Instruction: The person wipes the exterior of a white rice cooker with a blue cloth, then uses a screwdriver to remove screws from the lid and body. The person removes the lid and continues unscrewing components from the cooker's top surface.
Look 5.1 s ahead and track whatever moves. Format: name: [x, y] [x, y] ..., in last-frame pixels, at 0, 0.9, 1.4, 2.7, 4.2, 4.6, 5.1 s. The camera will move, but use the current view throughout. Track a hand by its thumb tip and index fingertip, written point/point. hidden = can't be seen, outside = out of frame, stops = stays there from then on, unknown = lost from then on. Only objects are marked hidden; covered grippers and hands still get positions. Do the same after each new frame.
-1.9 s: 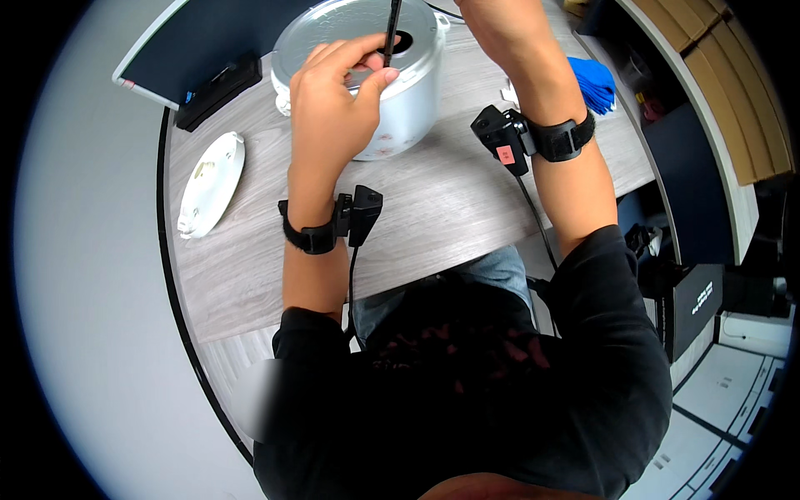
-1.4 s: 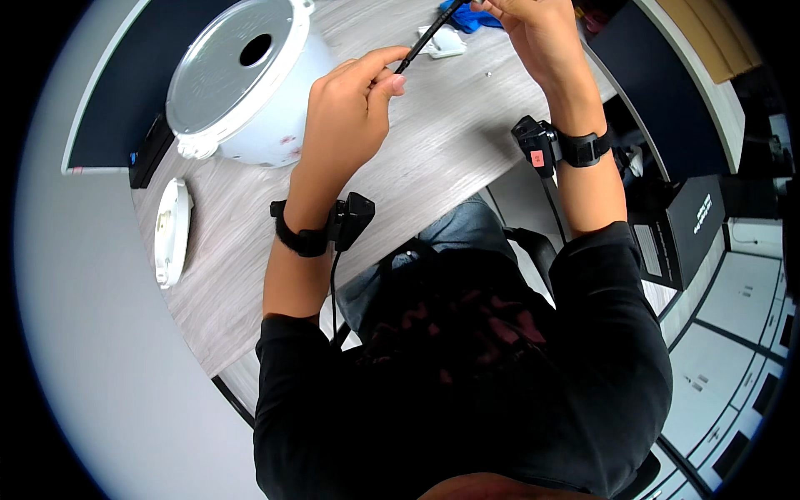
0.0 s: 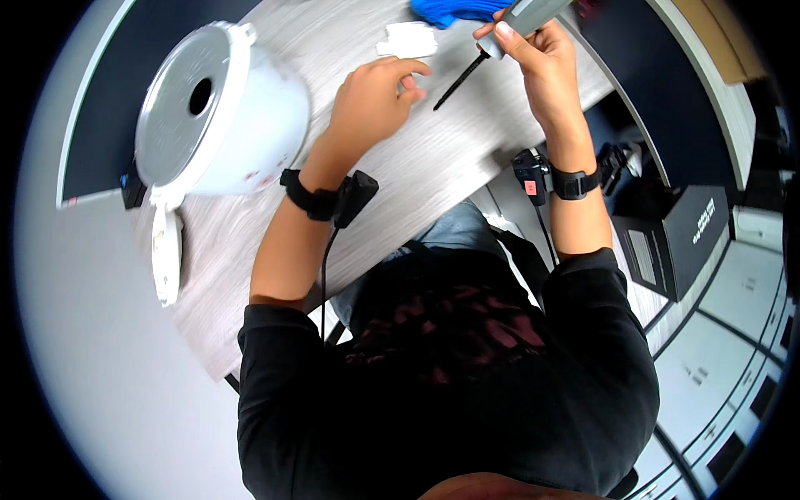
white rice cooker: [222, 112] [213, 130] [219, 133] stops
gray-handled screwdriver with black shaft: [491, 46] [219, 130] [243, 99] [156, 106] [150, 110] [159, 106] [153, 115]
left hand: [419, 94]/[425, 74] [203, 174]/[169, 147] [256, 168]/[202, 151] [209, 129]/[209, 113] [204, 125]/[209, 111] [213, 125]/[214, 123] [213, 126]/[217, 116]
right hand: [489, 29]/[489, 16] [208, 167]/[207, 129] [203, 103]/[219, 75] [102, 85]/[120, 60] [118, 101]/[112, 81] [124, 97]/[131, 82] [114, 109]/[115, 76]

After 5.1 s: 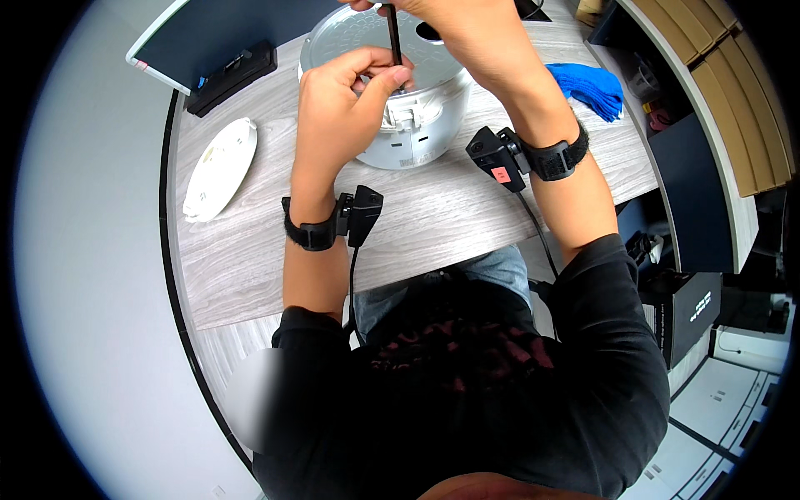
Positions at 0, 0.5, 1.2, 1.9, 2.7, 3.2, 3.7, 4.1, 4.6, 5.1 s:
gray-handled screwdriver with black shaft: [392, 19] [398, 16] [393, 19] [395, 21] [402, 22] [403, 21] [407, 23] [468, 35] [621, 114] [617, 131]
left hand: [405, 71]/[406, 65] [408, 78]/[409, 66] [401, 83]/[396, 75] [391, 93]/[385, 85] [390, 95]/[386, 88] [392, 95]/[385, 89] [396, 90]/[383, 85] [431, 91]/[421, 86] [532, 138]/[528, 137] [540, 135]/[542, 137]
right hand: outside outside outside outside outside outside outside outside [644, 104]/[650, 91] [621, 122]/[633, 109]

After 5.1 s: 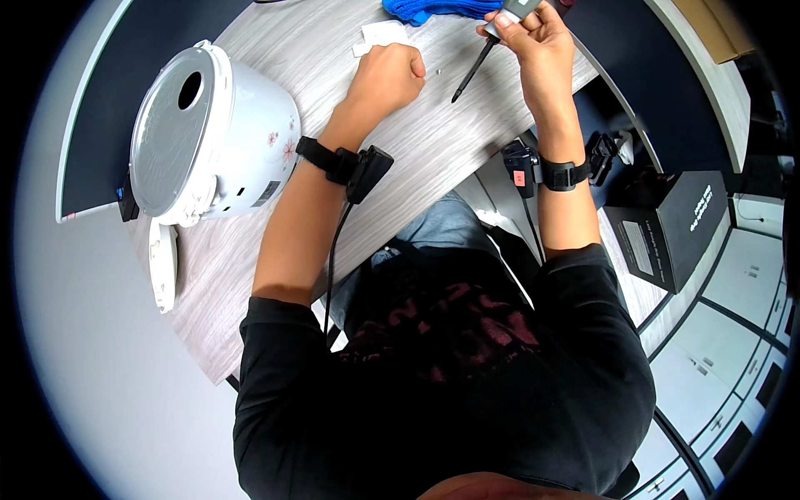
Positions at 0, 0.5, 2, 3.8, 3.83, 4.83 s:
white rice cooker: [212, 135] [212, 135] [208, 163] [186, 183] stops
gray-handled screwdriver with black shaft: [498, 31] [496, 32] [204, 143] [117, 185] [117, 182] [138, 171]
left hand: [414, 77]/[417, 77] [412, 73]/[417, 68] [242, 193]/[201, 182] [191, 173]/[195, 152] [192, 171]/[196, 152] [200, 164]/[194, 155]
right hand: [498, 18]/outside [495, 19]/outside [175, 145]/[158, 98] [79, 181]/[56, 147] [78, 178]/[58, 144] [103, 170]/[99, 144]

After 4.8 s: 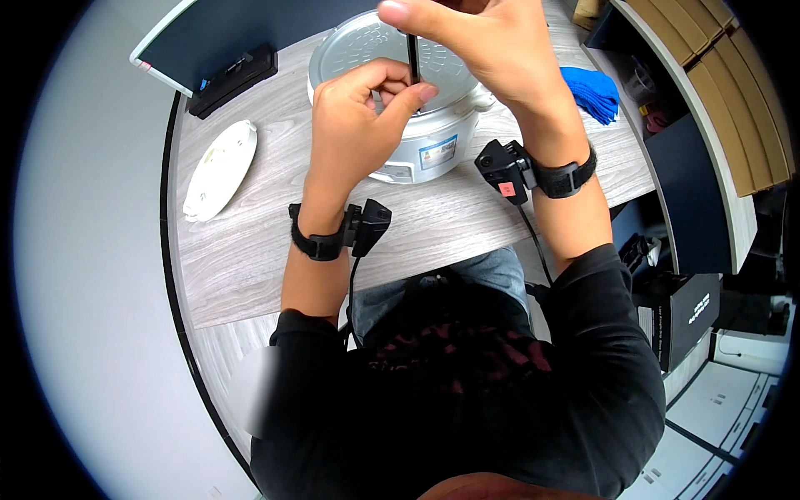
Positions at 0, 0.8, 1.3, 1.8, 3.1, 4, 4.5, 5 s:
gray-handled screwdriver with black shaft: [412, 45] [418, 26] [411, 29] [425, 25] [411, 46] [431, 36] [545, 68] [628, 126]
small silver screw: [417, 112] [417, 112] [417, 112] [417, 112] hidden hidden [488, 136] hidden
left hand: [430, 92]/[421, 82] [423, 92]/[425, 85] [425, 92]/[412, 92] [428, 96]/[426, 83] [435, 95]/[410, 94] [420, 114]/[428, 75] [486, 135]/[503, 109] [542, 153]/[538, 148]
right hand: [388, 8]/outside outside [407, 1]/outside outside outside outside [579, 39]/[569, 10] [637, 115]/[637, 112]

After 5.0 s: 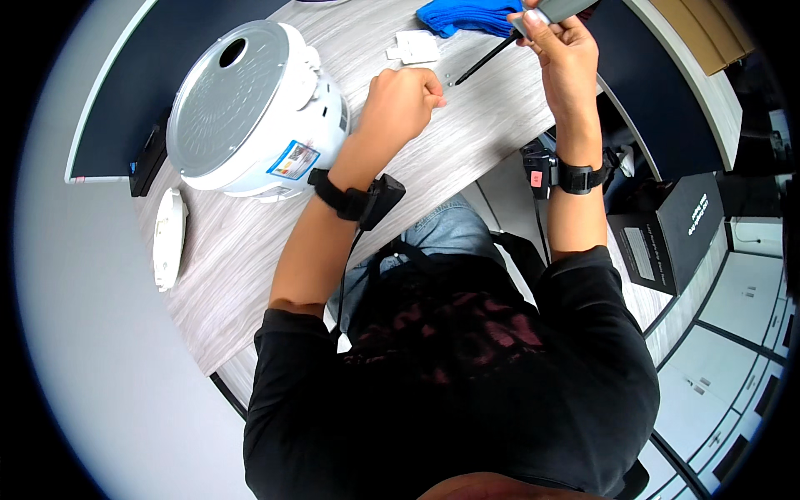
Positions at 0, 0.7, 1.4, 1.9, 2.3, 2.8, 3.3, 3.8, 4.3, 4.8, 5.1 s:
white rice cooker: [256, 112] [256, 112] [242, 128] [243, 132] [247, 136] [215, 156] stops
gray-handled screwdriver with black shaft: [521, 30] [531, 53] [261, 126] [276, 103] [288, 70] [213, 75] [195, 87] [190, 102] [188, 97] [191, 92] [193, 100]
left hand: [439, 99]/[434, 96] [455, 98]/[458, 92] [224, 188]/[203, 169] [236, 181]/[207, 159] [293, 165]/[255, 144] [254, 132]/[256, 116] [250, 132]/[253, 127] [252, 138]/[254, 123] [251, 124]/[258, 112] stops
right hand: [526, 13]/[527, 10] [530, 41]/[529, 30] [253, 168]/[251, 131] [256, 140]/[254, 107] [248, 56]/[258, 50] [153, 26]/[183, 29] [134, 61]/[159, 48] [149, 98]/[140, 75] [157, 70]/[156, 53] [164, 78]/[150, 49] [149, 90]/[150, 52]

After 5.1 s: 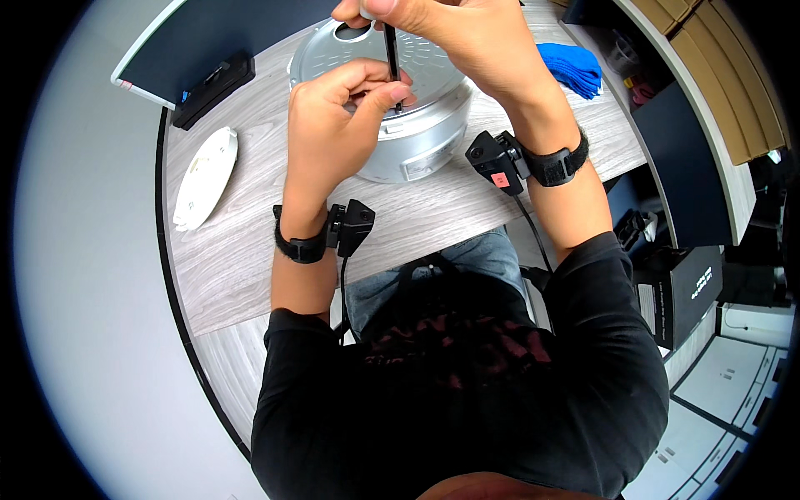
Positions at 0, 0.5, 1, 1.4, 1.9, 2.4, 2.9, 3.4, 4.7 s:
gray-handled screwdriver with black shaft: [389, 30] [387, 18] [382, 22] [383, 36] [379, 30] [376, 13] [375, 19] [401, 23] [596, 113]
small silver screw: [399, 112] [399, 112] [399, 112] [399, 112] [399, 112] [399, 112] [397, 97] [396, 82] [539, 152]
left hand: [403, 87]/[404, 80] [412, 80]/[400, 68] [402, 75]/[402, 65] [399, 78]/[391, 67] [393, 86]/[392, 72] [397, 102]/[402, 65] [395, 99]/[402, 63] [408, 89]/[406, 67] [537, 147]/[532, 139]
right hand: outside outside outside [341, 5]/outside outside outside outside outside [599, 107]/[600, 98]

